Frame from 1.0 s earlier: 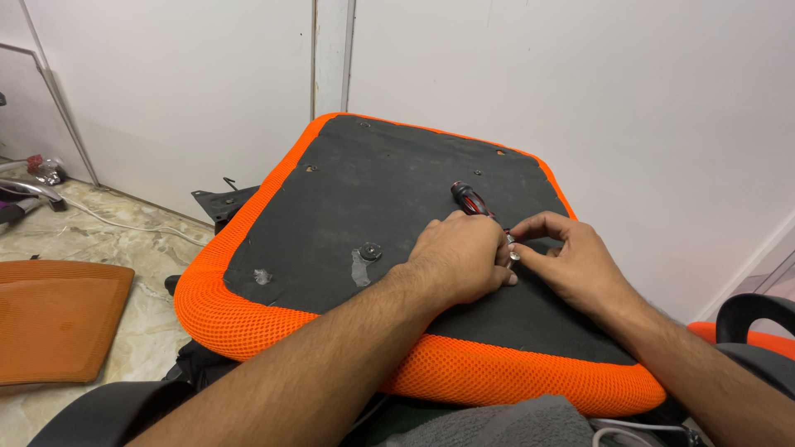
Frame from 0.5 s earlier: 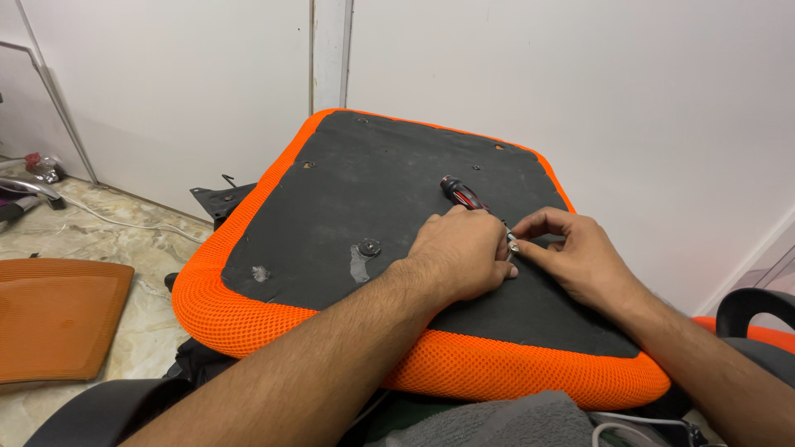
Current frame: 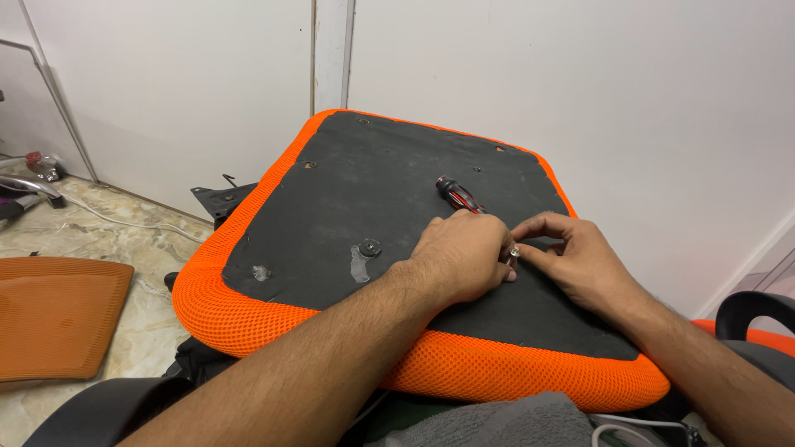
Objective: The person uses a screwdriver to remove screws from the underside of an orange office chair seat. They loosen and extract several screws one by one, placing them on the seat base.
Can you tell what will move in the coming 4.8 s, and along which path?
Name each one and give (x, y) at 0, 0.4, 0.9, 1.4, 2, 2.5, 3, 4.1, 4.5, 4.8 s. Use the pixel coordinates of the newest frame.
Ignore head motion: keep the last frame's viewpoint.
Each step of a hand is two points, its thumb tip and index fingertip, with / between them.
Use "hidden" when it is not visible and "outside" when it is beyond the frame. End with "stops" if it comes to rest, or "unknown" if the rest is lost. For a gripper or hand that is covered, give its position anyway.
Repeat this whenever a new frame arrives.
red and black screwdriver: (494, 225) (494, 225) (494, 225) (494, 225) (494, 225) (494, 225) (494, 225) (544, 211) (580, 209) (581, 218)
metal screw: (513, 252) (512, 252) (508, 254) (510, 255) (537, 237) (520, 259) (497, 250) hidden hidden hidden
left hand: (515, 281)/(501, 269) (516, 278)/(489, 269) (520, 282)/(488, 270) (511, 280)/(492, 272) (488, 272)/(472, 246) (476, 253)/(479, 243) (509, 278)/(481, 250) (500, 218)/(494, 202) (511, 218)/(506, 203) (523, 219)/(506, 204)
right hand: (515, 248)/(510, 238) (520, 255)/(509, 246) (518, 253)/(514, 249) (519, 250)/(514, 239) (541, 215)/(540, 211) (517, 237)/(521, 236) (506, 254)/(503, 248) (552, 221)/(557, 172) (567, 213)/(592, 220) (565, 221)/(591, 223)

